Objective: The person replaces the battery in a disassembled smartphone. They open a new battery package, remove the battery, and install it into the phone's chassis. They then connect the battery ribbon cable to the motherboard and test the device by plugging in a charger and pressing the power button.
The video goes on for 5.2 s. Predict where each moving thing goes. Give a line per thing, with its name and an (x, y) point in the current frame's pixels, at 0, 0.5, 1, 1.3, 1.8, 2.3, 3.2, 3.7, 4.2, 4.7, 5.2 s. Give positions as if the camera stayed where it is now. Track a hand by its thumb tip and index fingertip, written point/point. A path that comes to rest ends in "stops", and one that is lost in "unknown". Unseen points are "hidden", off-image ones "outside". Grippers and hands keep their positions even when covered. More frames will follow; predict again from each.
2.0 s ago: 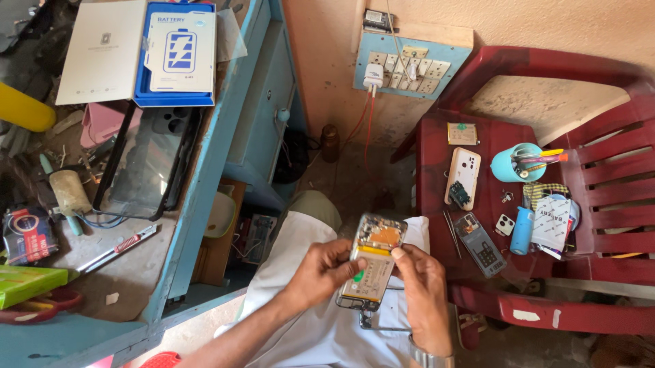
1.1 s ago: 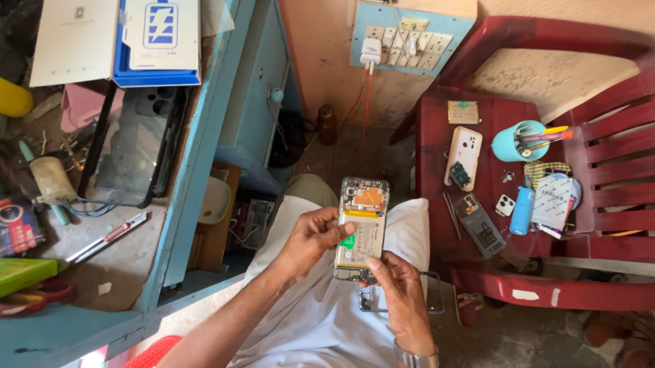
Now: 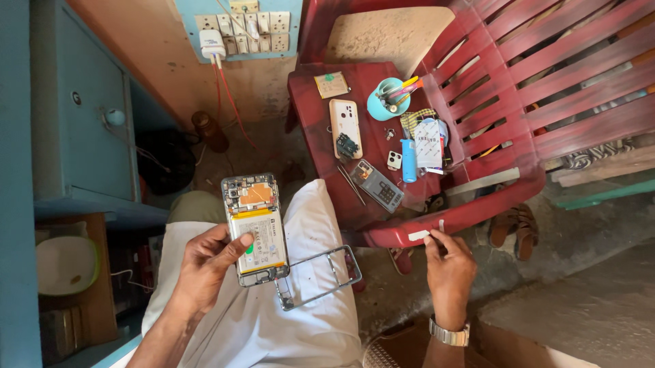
wide white tape strip: (419, 235) (418, 236) (417, 236) (418, 237) (419, 237) (419, 237) (269, 269) (262, 263) (258, 265) (261, 264) (265, 264)
right hand: (428, 239)/(434, 232) (429, 234)/(435, 231) (429, 234)/(434, 229) (430, 235)/(436, 233) (430, 234)/(435, 230) (432, 239)/(429, 238) (283, 268)/(287, 265) (275, 262)/(281, 261) (270, 259)/(279, 259) (270, 261)/(289, 238) (282, 255)/(282, 242)

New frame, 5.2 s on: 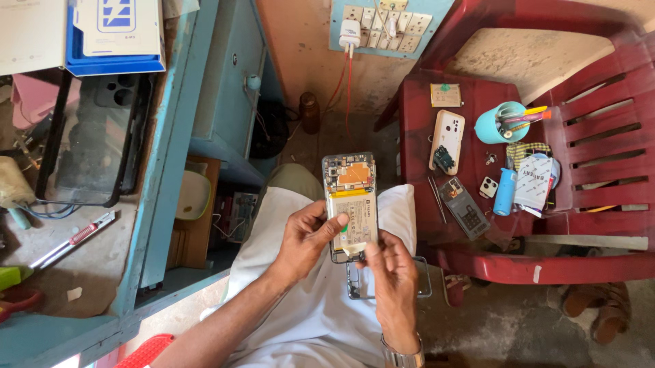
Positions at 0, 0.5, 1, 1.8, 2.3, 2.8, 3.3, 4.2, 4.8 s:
opened smartphone with battery: (351, 208) (359, 207) (359, 209) (344, 221) (343, 243) (347, 249) (344, 249) (343, 257) (345, 257)
wide white tape strip: (354, 249) (358, 249) (353, 254) (344, 262) hidden hidden hidden hidden hidden
left hand: (345, 220)/(353, 213) (351, 248)/(356, 225) (351, 251)/(354, 235) (341, 227)/(362, 211) (332, 254)/(362, 207) (354, 264)/(356, 214) (352, 266)/(353, 212) (354, 279)/(354, 217) (355, 279)/(355, 216)
right hand: (371, 246)/(371, 234) (372, 244)/(373, 230) (365, 246)/(368, 230) (358, 255)/(351, 239) (354, 271)/(339, 266) (364, 251)/(359, 241) (361, 255)/(359, 243) (361, 262)/(358, 252) (362, 262)/(360, 251)

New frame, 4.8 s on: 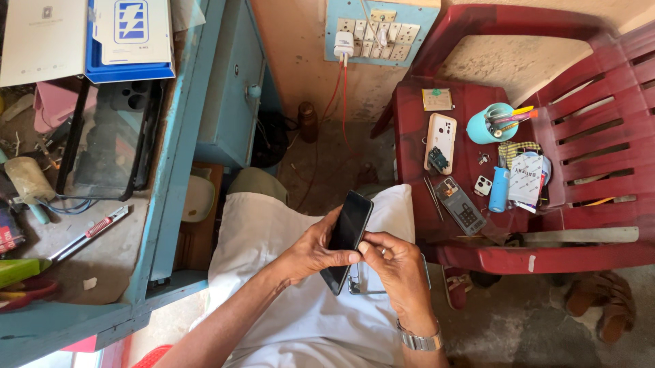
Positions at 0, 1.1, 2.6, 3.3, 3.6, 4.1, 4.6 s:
opened smartphone with battery: (346, 242) (348, 239) (355, 224) (341, 227) (327, 225) (337, 230) (332, 233)
left hand: (356, 259)/(354, 205) (359, 258)/(356, 202) (342, 227)/(346, 197) (344, 232)/(350, 201) (312, 224)/(356, 208) (323, 218)/(333, 211) (320, 221)/(332, 214)
right hand: (362, 248)/(360, 238) (364, 245)/(363, 237) (373, 246)/(368, 233) (343, 257)/(347, 236) (347, 244)/(357, 231) (341, 251)/(338, 242) (336, 255)/(334, 246)

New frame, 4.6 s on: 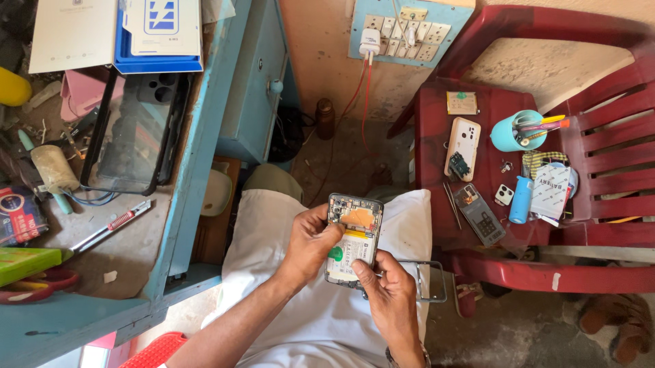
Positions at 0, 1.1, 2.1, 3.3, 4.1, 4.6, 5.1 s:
opened smartphone with battery: (353, 241) (360, 243) (378, 259) (368, 226) (343, 221) (350, 234) (350, 237)
left hand: (341, 227)/(353, 221) (348, 235)/(362, 223) (386, 273)/(378, 219) (358, 232)/(353, 199) (346, 229)/(373, 216) (335, 244)/(373, 230) (338, 252)/(372, 233)
right hand: (356, 264)/(354, 254) (366, 264)/(361, 253) (382, 273)/(366, 266) (389, 256)/(377, 248) (363, 261)/(366, 244) (373, 228)/(375, 221) (372, 232)/(375, 225)

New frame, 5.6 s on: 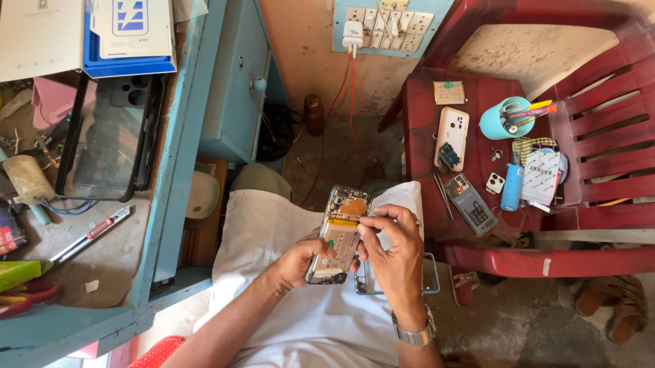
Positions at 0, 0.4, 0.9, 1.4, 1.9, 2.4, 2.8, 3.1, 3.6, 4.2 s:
opened smartphone with battery: (338, 235) (336, 237) (338, 241) (342, 243) (343, 246) (339, 229) (346, 238) (350, 238) stops
left hand: (329, 252)/(361, 232) (328, 254)/(359, 233) (330, 259)/(362, 239) (329, 262)/(367, 240) (334, 264)/(368, 247) (341, 246)/(365, 217) (351, 258)/(352, 203) (357, 268)/(351, 203) (360, 272)/(343, 202) (362, 270)/(343, 200)
right hand: (362, 228)/(361, 223) (360, 228)/(361, 224) (360, 235)/(364, 232) (368, 233)/(364, 218) (366, 234)/(365, 224) (375, 230)/(375, 214) (361, 244)/(356, 225) (363, 247)/(361, 228) stops

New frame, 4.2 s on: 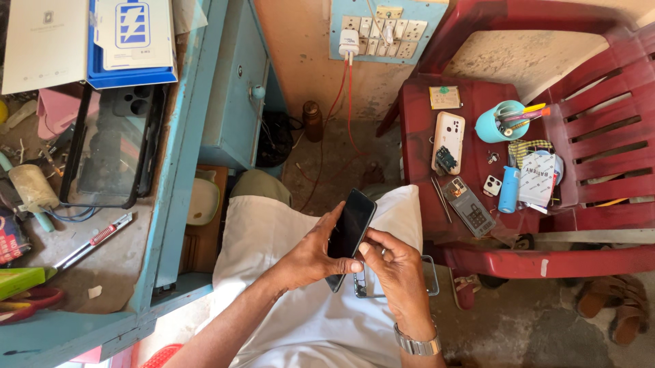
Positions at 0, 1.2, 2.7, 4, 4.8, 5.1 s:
opened smartphone with battery: (350, 239) (352, 239) (348, 219) (348, 211) (341, 194) (331, 178)
right hand: (363, 247)/(361, 231) (365, 247)/(362, 231) (370, 240)/(363, 222) (349, 257)/(351, 230) (345, 243)/(352, 212) (332, 233)/(339, 198)

